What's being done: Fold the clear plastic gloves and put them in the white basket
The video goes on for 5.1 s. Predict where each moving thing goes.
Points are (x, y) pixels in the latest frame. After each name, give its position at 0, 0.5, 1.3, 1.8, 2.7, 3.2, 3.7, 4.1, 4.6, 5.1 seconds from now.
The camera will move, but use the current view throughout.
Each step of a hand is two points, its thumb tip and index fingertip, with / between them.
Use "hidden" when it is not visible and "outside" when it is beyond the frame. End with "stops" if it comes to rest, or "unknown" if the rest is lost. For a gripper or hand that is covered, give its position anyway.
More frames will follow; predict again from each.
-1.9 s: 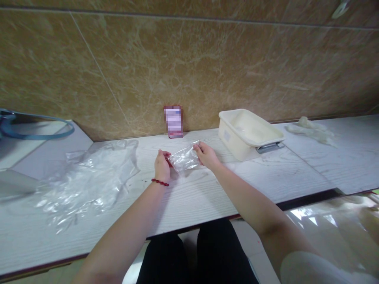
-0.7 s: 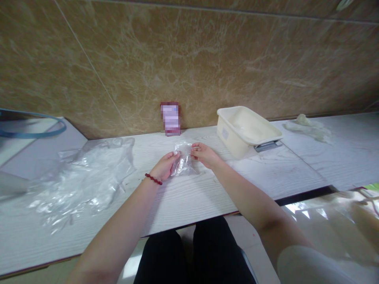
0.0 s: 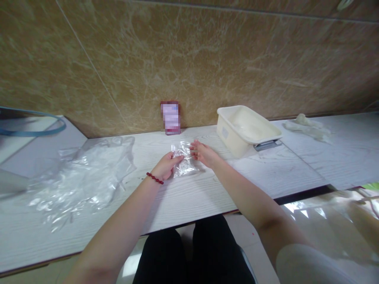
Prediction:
clear plastic glove: (185, 159) (185, 154) (185, 154) (184, 158) (184, 155) (182, 154) (186, 152) (185, 157) (248, 129) hidden
left hand: (186, 157)/(184, 154) (182, 155)/(183, 152) (180, 154)/(178, 153) (178, 155)/(177, 153) (183, 157)/(183, 151) (182, 161)/(181, 146) (181, 153)/(179, 155) (181, 152)/(180, 152) (183, 155)/(183, 156) (183, 157)/(184, 157)
right hand: (192, 141)/(191, 146) (185, 156)/(189, 154) (187, 152)/(188, 151) (190, 155)/(189, 153) (187, 153)/(187, 151) (194, 154)/(185, 150) (189, 149)/(190, 149) (187, 155)/(186, 150) (249, 127)/(250, 124) (247, 140)/(242, 139)

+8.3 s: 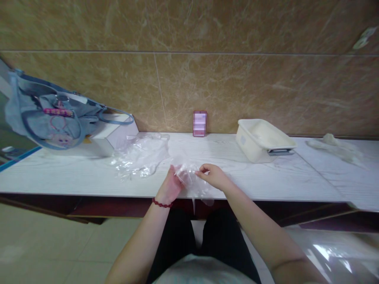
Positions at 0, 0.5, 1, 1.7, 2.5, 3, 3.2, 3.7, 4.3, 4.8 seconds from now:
clear plastic glove: (192, 180) (197, 177) (202, 175) (205, 159) (202, 156) (201, 163) (205, 162) (206, 161) (203, 161) (197, 161)
left hand: (177, 165)/(184, 166) (187, 166)/(183, 160) (193, 163)/(191, 160) (190, 151)/(189, 142) (186, 154)/(188, 155) (189, 160)/(192, 160) (201, 169)/(202, 163) (211, 161)/(210, 158) (197, 157)/(194, 153) (178, 153)/(176, 154)
right hand: (195, 174)/(199, 176) (206, 166)/(207, 165) (207, 156)/(204, 156) (217, 136)/(215, 139) (216, 165)/(211, 164) (218, 175)/(213, 167) (222, 160)/(225, 157) (216, 163)/(216, 156) (212, 176)/(213, 166) (208, 174)/(208, 166)

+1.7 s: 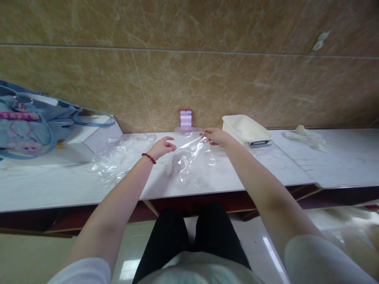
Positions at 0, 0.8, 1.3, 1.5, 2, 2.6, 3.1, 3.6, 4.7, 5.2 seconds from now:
clear plastic glove: (192, 156) (189, 154) (188, 160) (193, 160) (193, 158) (191, 159) (185, 159) (181, 159) stops
left hand: (177, 150)/(175, 141) (173, 153)/(176, 154) (176, 159)/(180, 158) (189, 167)/(190, 161) (198, 158)/(197, 155) (185, 156)/(182, 152) (165, 153)/(164, 154) (168, 151)/(163, 149) (174, 146)/(172, 142) (175, 160)/(175, 158)
right hand: (201, 133)/(200, 136) (202, 162)/(197, 161) (205, 170)/(200, 164) (209, 156)/(212, 153) (203, 159)/(202, 153) (200, 172)/(200, 163) (196, 171)/(196, 163) (177, 168)/(177, 162) (178, 152)/(178, 145) (183, 153)/(182, 147)

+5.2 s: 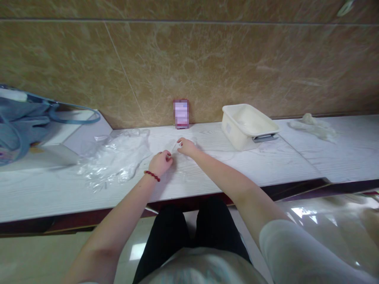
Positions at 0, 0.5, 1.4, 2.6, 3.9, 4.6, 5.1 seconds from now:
clear plastic glove: (177, 155) (177, 156) (180, 157) (183, 161) (180, 157) (182, 148) (182, 146)
left hand: (170, 158)/(170, 156) (171, 154)/(173, 152) (170, 157)/(171, 151) (166, 189)/(172, 178) (170, 166)/(168, 159) (170, 146)/(170, 148) (171, 148)/(168, 140)
right hand: (179, 150)/(178, 143) (179, 149)/(177, 144) (181, 148)/(181, 145) (202, 166)/(199, 162) (195, 156)/(195, 158) (194, 144)/(197, 149) (195, 146)/(198, 149)

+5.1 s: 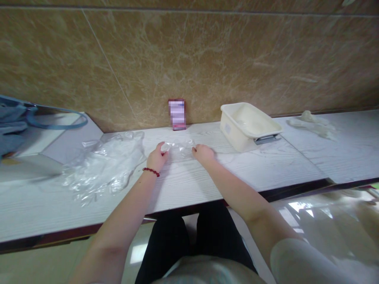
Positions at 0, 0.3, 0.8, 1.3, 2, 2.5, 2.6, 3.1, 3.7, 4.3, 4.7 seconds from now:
left hand: (167, 152)/(164, 143) (167, 152)/(164, 143) (163, 152)/(164, 148) (164, 152)/(162, 149) (165, 150)/(166, 147) (175, 150)/(178, 144) (176, 151)/(178, 145) (176, 154)/(168, 142) (170, 159)/(171, 154) (172, 162)/(173, 156) (179, 163)/(179, 156)
right hand: (193, 148)/(196, 151) (194, 149)/(197, 151) (193, 148)/(196, 151) (192, 148)/(196, 151) (192, 146)/(196, 147) (179, 149)/(178, 143) (178, 150)/(179, 144) (183, 149)/(188, 140) (192, 157)/(191, 152) (188, 160)/(185, 159) (187, 157)/(185, 157)

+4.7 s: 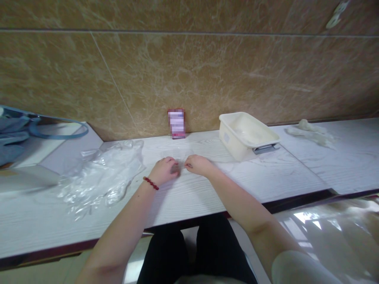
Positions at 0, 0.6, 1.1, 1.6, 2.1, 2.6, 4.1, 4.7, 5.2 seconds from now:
clear plastic glove: (181, 163) (181, 162) (176, 160) (175, 166) (175, 161) (177, 165) (178, 159) (183, 155) (182, 165)
left hand: (178, 173)/(179, 165) (179, 164)/(183, 160) (169, 155)/(176, 156) (169, 161)/(174, 157) (168, 159)/(171, 152) (167, 162)/(168, 155) (172, 160)/(170, 150) (174, 159)/(170, 150) (178, 160)/(181, 160)
right hand: (187, 166)/(185, 167) (184, 162)/(183, 158) (189, 149)/(180, 155) (185, 160)/(184, 160) (187, 157)/(185, 154) (187, 156)/(188, 155) (186, 154)/(189, 157) (181, 159)/(181, 158) (181, 164)/(183, 163)

